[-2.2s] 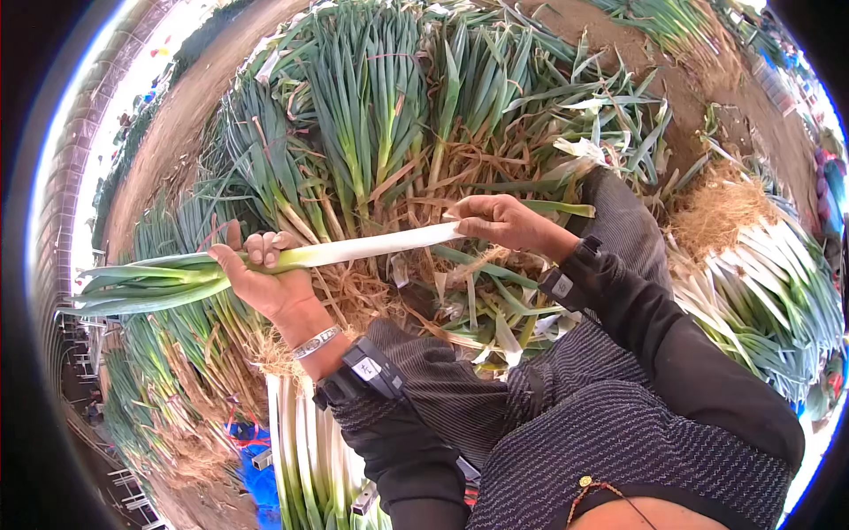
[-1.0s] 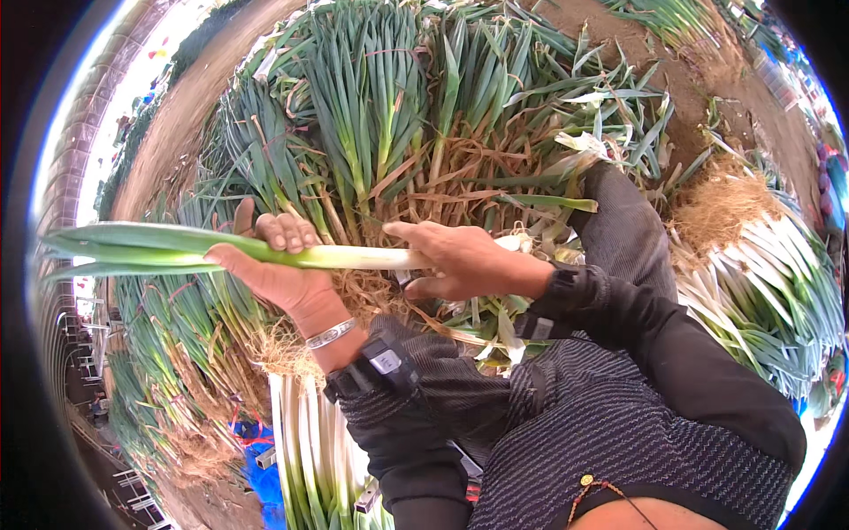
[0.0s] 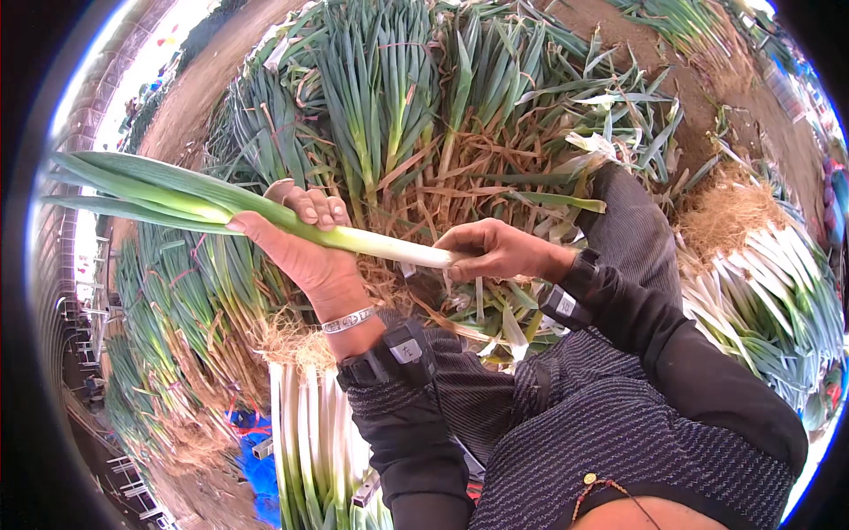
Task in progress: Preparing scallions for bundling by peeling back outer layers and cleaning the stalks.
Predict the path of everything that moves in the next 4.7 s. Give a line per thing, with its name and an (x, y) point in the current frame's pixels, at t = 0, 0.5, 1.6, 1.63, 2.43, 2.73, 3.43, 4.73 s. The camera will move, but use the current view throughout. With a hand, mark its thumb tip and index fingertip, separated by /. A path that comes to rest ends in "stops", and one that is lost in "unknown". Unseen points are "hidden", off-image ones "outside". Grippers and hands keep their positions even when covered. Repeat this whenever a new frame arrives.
long scallion with white stalk: (318, 233) (322, 242) (325, 227) (323, 230) (325, 238) (332, 226) (385, 215) (398, 226)
long green scallion leaf: hidden hidden hidden hidden hidden hidden (310, 108) (396, 101)
left hand: (224, 231)/(296, 190) (220, 251)/(300, 198) (260, 182)/(285, 180) (256, 186)/(281, 183) (249, 196)/(278, 189) (261, 194)/(305, 175) (337, 164)/(370, 152) (388, 168)/(383, 177)
right hand: (452, 276)/(431, 258) (434, 250)/(426, 258) (475, 253)/(473, 237) (470, 261)/(465, 241) (469, 246)/(470, 256) (446, 241)/(440, 246) (386, 219)/(367, 179) (468, 270)/(462, 250)

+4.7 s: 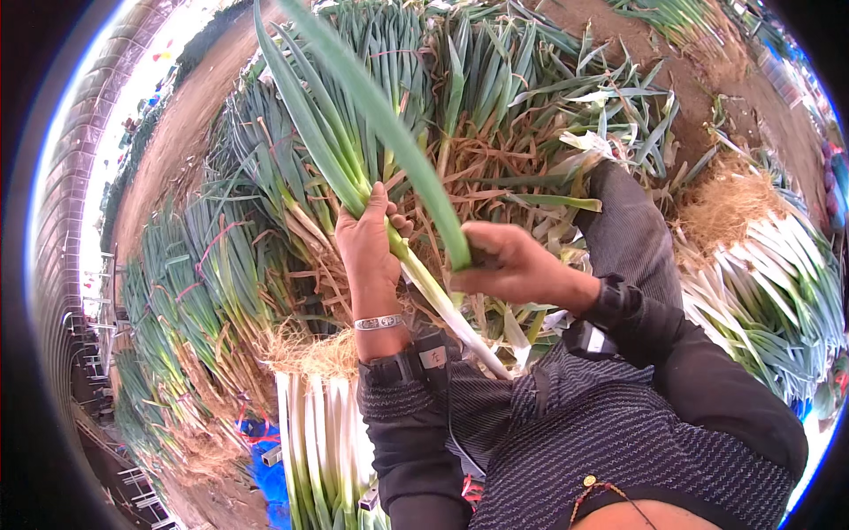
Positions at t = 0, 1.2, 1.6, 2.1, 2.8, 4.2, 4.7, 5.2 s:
long scallion with white stalk: (391, 238) (408, 210) (412, 225) (418, 227) (422, 236) (379, 236) (331, 250) (310, 256)
long green scallion leaf: (382, 117) (511, 135) stops
left hand: (378, 183)/(375, 192) (392, 195)/(382, 176) (413, 194)/(381, 181) (431, 198)/(397, 188) (436, 196)/(397, 189) (357, 176)/(351, 192) (297, 194)/(299, 208) (269, 203)/(270, 218)
right hand: (458, 280)/(451, 260) (433, 222)/(434, 217) (446, 255)/(452, 247) (453, 259)/(456, 233) (477, 317)/(474, 301) (456, 317)/(453, 299) (471, 330)/(467, 320) (500, 352)/(495, 341)

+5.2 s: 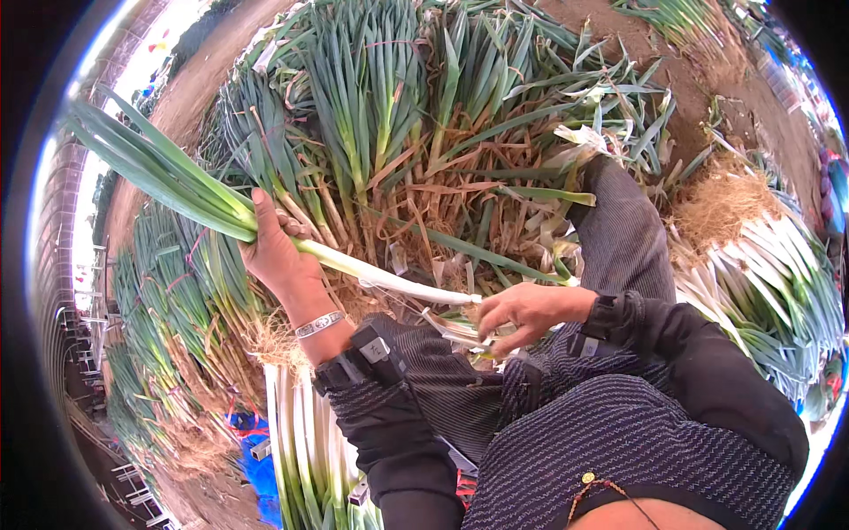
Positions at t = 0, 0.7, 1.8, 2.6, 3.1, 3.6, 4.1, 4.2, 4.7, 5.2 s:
long scallion with white stalk: (300, 245) (299, 242) (273, 247) (279, 241) (277, 249) (296, 242) (294, 254) (290, 258) (281, 256) (286, 239)
white strip of scallion skin: hidden hidden hidden hidden (421, 264) (463, 263) (479, 224) (499, 208) (544, 364) (544, 364)
left hand: (259, 191)/(260, 206) (263, 208)/(269, 223) (236, 216)/(216, 221) (240, 216)/(227, 221) (243, 224)/(245, 229) (265, 232)/(266, 228) (280, 256)/(268, 233) (272, 256)/(262, 236) (271, 252)/(269, 238) (249, 234)/(259, 229)
right hand: (492, 345)/(487, 334) (443, 265)/(448, 256) (503, 332)/(501, 319) (462, 278)/(459, 264) (466, 273)/(464, 265) (490, 248)/(500, 241) (514, 233)/(516, 223) (530, 225)/(524, 224) (487, 261)/(478, 236) (484, 239)/(487, 228)

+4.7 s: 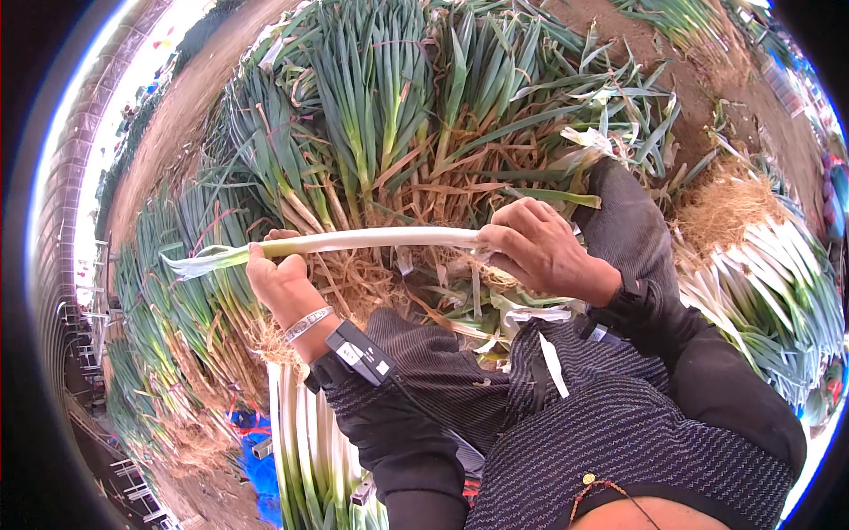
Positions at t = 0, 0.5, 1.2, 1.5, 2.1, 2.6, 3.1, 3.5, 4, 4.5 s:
long scallion with white stalk: (295, 245) (300, 229) (288, 245) (294, 239) (279, 231) (286, 242) (280, 255) (284, 250) (281, 259) (259, 276)
left hand: (283, 242)/(281, 228) (262, 223)/(272, 219) (243, 239)/(257, 239) (242, 234)/(257, 233) (228, 225)/(238, 210) (235, 231)/(245, 225) (225, 244)/(239, 242) (231, 242)/(243, 239) (223, 252)/(238, 245) (209, 282)/(215, 273)
right hand: (500, 257)/(492, 231) (497, 235)/(501, 224) (561, 176)/(562, 160) (493, 253)/(484, 222) (486, 265)/(487, 246) (506, 237)/(503, 230) (528, 221)/(531, 186) (505, 233)/(507, 229) (506, 282)/(483, 267) (548, 234)/(543, 227)

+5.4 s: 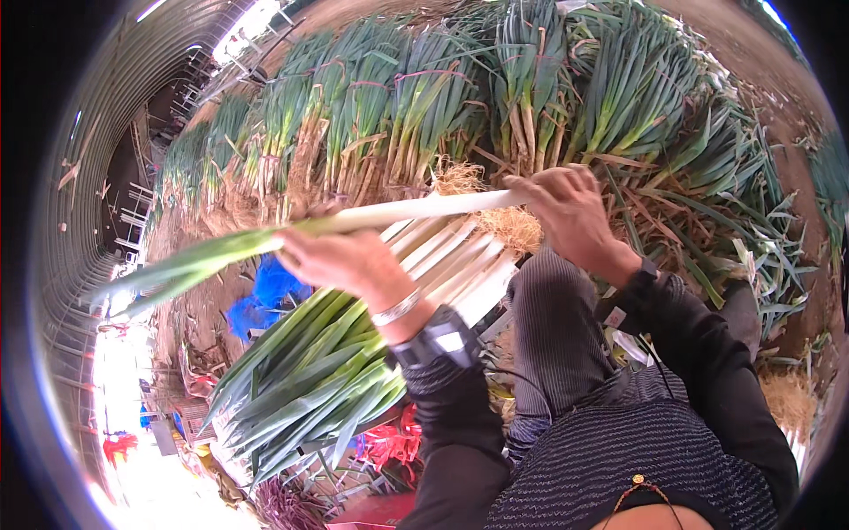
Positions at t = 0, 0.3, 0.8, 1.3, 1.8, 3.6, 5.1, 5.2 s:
long scallion with white stalk: (325, 224) (314, 299) (365, 320) hidden hidden hidden hidden hidden
scallion with brown outer skin: hidden hidden hidden hidden hidden (704, 226) (773, 160) (763, 146)
left hand: (275, 229)/(286, 212) (258, 322)/(272, 316) (347, 327)/(332, 323) (516, 172)/(510, 154) (647, 160)/(643, 156) (682, 155)/(680, 154) (656, 142)/(656, 143) (653, 138)/(654, 140)
right hand: (539, 199)/(514, 180) (470, 224)/(435, 217) (505, 221)/(484, 195) (630, 279)/(633, 273) (631, 208)/(639, 191) (645, 234)/(648, 233) (717, 234)/(716, 198) (699, 254)/(700, 217)

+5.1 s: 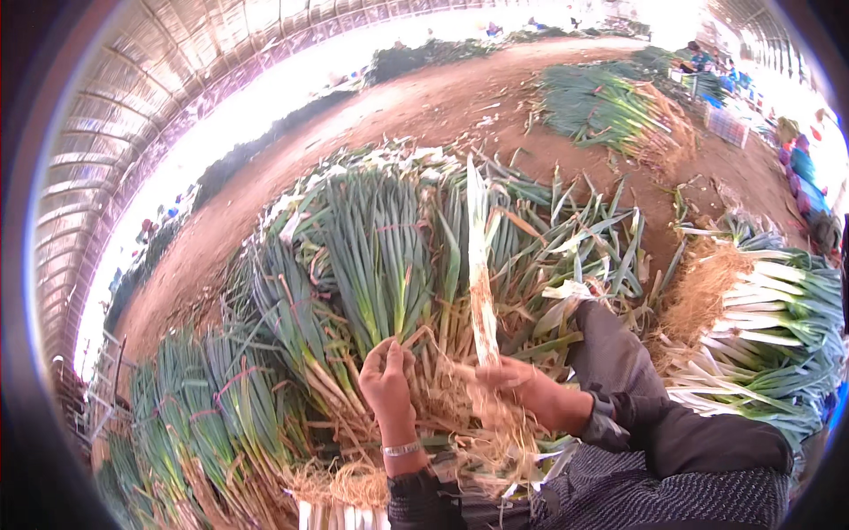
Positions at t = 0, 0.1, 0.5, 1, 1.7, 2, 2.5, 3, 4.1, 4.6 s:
scallion with brown outer skin: (479, 258) (459, 262) (379, 349) (399, 373) (410, 372) (412, 380) (415, 388) (427, 386) (419, 379) (418, 381)
green scallion leaf with bent tip: hidden hidden hidden (348, 302) (389, 306) (378, 315) (391, 329) (414, 326) (500, 325) (500, 325)
left hand: (392, 346)/(395, 342) (387, 345)/(391, 341) (359, 341)/(374, 335) (377, 342)/(383, 342) (395, 341)/(399, 334) (388, 346)/(398, 345) (392, 352)/(404, 354) (409, 351)/(419, 352) (398, 345)/(409, 351) (393, 342)/(405, 348)
right hand: (481, 392)/(454, 366) (478, 426)/(454, 399) (491, 474)/(472, 456) (448, 421)/(443, 415) (418, 378)/(413, 356) (420, 388)/(416, 370) (438, 410)/(429, 392) (455, 410)/(436, 390) (501, 377)/(493, 348) (455, 426)/(450, 401)

